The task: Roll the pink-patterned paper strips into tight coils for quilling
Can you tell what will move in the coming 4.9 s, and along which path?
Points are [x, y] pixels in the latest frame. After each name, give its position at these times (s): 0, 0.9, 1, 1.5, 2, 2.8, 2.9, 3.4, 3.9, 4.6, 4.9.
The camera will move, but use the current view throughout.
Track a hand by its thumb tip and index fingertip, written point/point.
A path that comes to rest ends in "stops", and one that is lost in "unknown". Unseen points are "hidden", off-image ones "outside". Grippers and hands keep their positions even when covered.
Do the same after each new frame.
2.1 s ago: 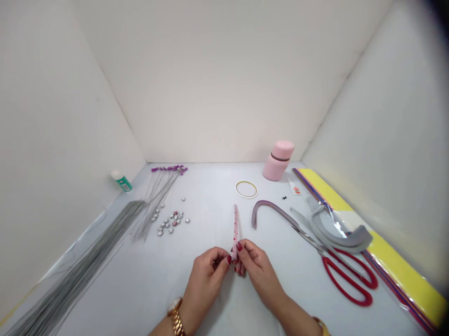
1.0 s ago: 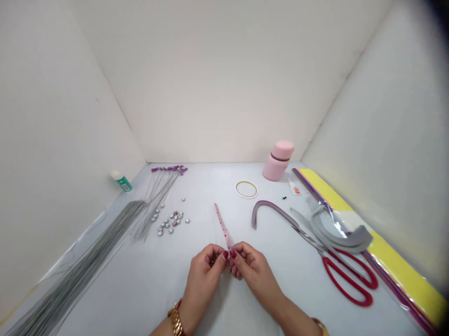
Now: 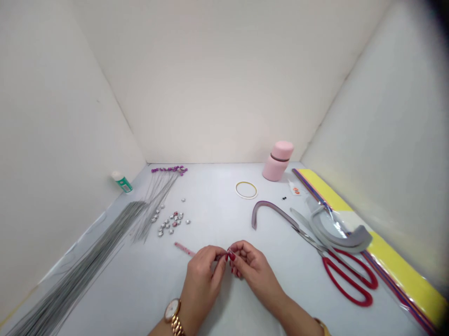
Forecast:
pink-patterned paper strip: [191, 253] [228, 252] [227, 254] [227, 255] [218, 294] [229, 254] [229, 253] [228, 255] [229, 254] [228, 256] [229, 259]
left hand: [225, 257]/[230, 259] [229, 254]/[233, 260] [227, 255]/[231, 248] [231, 257]/[232, 260] [231, 257]/[229, 265] [229, 252]/[230, 259] [229, 251]/[229, 258] [227, 252]/[227, 258] [228, 254]/[231, 261] stops
right hand: [232, 252]/[232, 257] [232, 251]/[233, 262] [231, 251]/[232, 263] [233, 252]/[232, 266] [232, 258]/[233, 271] [233, 251]/[235, 266] [233, 251]/[235, 267] [232, 254]/[234, 267] [233, 250]/[234, 265] [230, 257]/[233, 271] [229, 258]/[233, 271]

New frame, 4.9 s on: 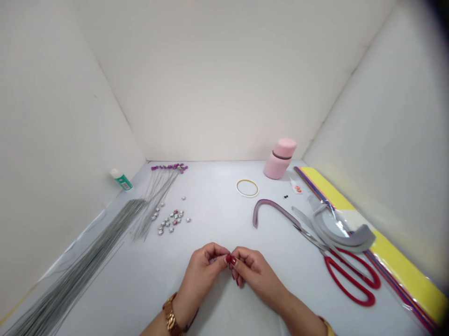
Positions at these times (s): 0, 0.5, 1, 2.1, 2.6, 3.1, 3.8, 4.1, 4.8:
pink-patterned paper strip: [229, 259] [226, 259] [228, 259] [206, 304] [210, 310] [205, 308] [212, 303] [209, 303] [209, 303]
left hand: [230, 256]/[231, 260] [227, 251]/[228, 249] [230, 255]/[228, 261] [228, 249]/[228, 254] [228, 256]/[231, 255] [230, 257]/[229, 260] [229, 249]/[223, 264] [229, 254]/[229, 261] [228, 254]/[229, 262]

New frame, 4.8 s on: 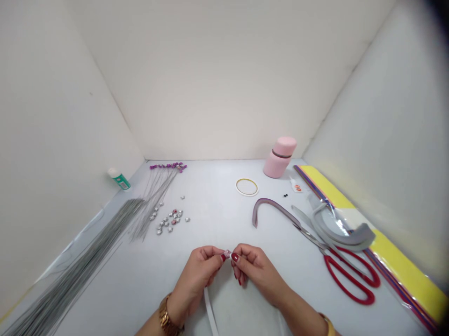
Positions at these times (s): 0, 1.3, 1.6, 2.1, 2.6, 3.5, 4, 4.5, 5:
pink-patterned paper strip: [208, 303] [212, 310] [211, 308] [214, 307] [214, 311] [212, 310] [223, 248] [235, 274] [231, 255]
right hand: [232, 253]/[234, 265] [233, 253]/[234, 265] [230, 259]/[231, 264] [231, 257]/[233, 266] [230, 256]/[233, 267] [229, 258]/[232, 267] [236, 249]/[235, 257] [232, 254]/[228, 261] [236, 249]/[234, 253]

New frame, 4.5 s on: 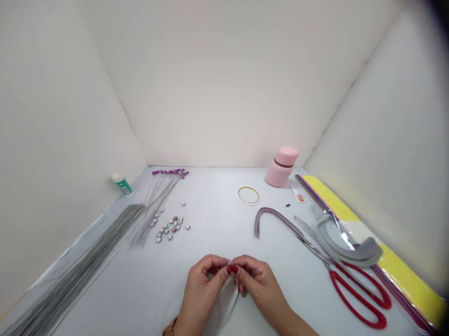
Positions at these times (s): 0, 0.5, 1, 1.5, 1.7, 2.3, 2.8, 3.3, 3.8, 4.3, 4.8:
pink-patterned paper strip: [236, 287] [232, 267] [228, 265] [227, 268] [248, 300] [254, 311] [250, 307] [245, 305] [247, 305] [242, 307] [232, 305]
right hand: [233, 266]/[229, 273] [237, 260]/[235, 264] [231, 264]/[233, 275] [227, 268]/[227, 277] [227, 267]/[227, 277] [228, 269]/[230, 283] [229, 267]/[231, 283] [231, 265]/[227, 274] [231, 264]/[227, 272] [229, 266]/[229, 280] [232, 262]/[228, 275]

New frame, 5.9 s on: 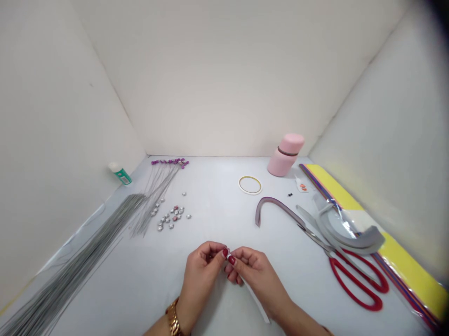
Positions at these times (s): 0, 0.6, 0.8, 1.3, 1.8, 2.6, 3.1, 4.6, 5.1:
pink-patterned paper strip: [250, 288] [249, 284] [248, 284] [243, 285] [242, 287] [231, 286] [238, 289] [241, 279] [236, 278]
right hand: [229, 256]/[229, 267] [235, 250]/[230, 256] [232, 252]/[229, 260] [229, 255]/[229, 268] [229, 255]/[228, 265] [234, 252]/[228, 254] [231, 253]/[228, 261] [233, 251]/[228, 257] [231, 255]/[229, 265]

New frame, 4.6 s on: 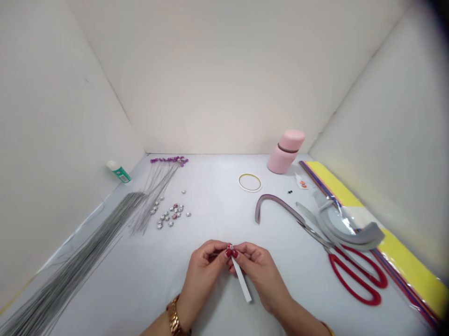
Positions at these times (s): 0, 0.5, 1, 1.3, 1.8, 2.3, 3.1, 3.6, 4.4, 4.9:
pink-patterned paper strip: [241, 275] [236, 275] [231, 277] [232, 272] [232, 271] [237, 271] [235, 267] [229, 265] [233, 264] [230, 254]

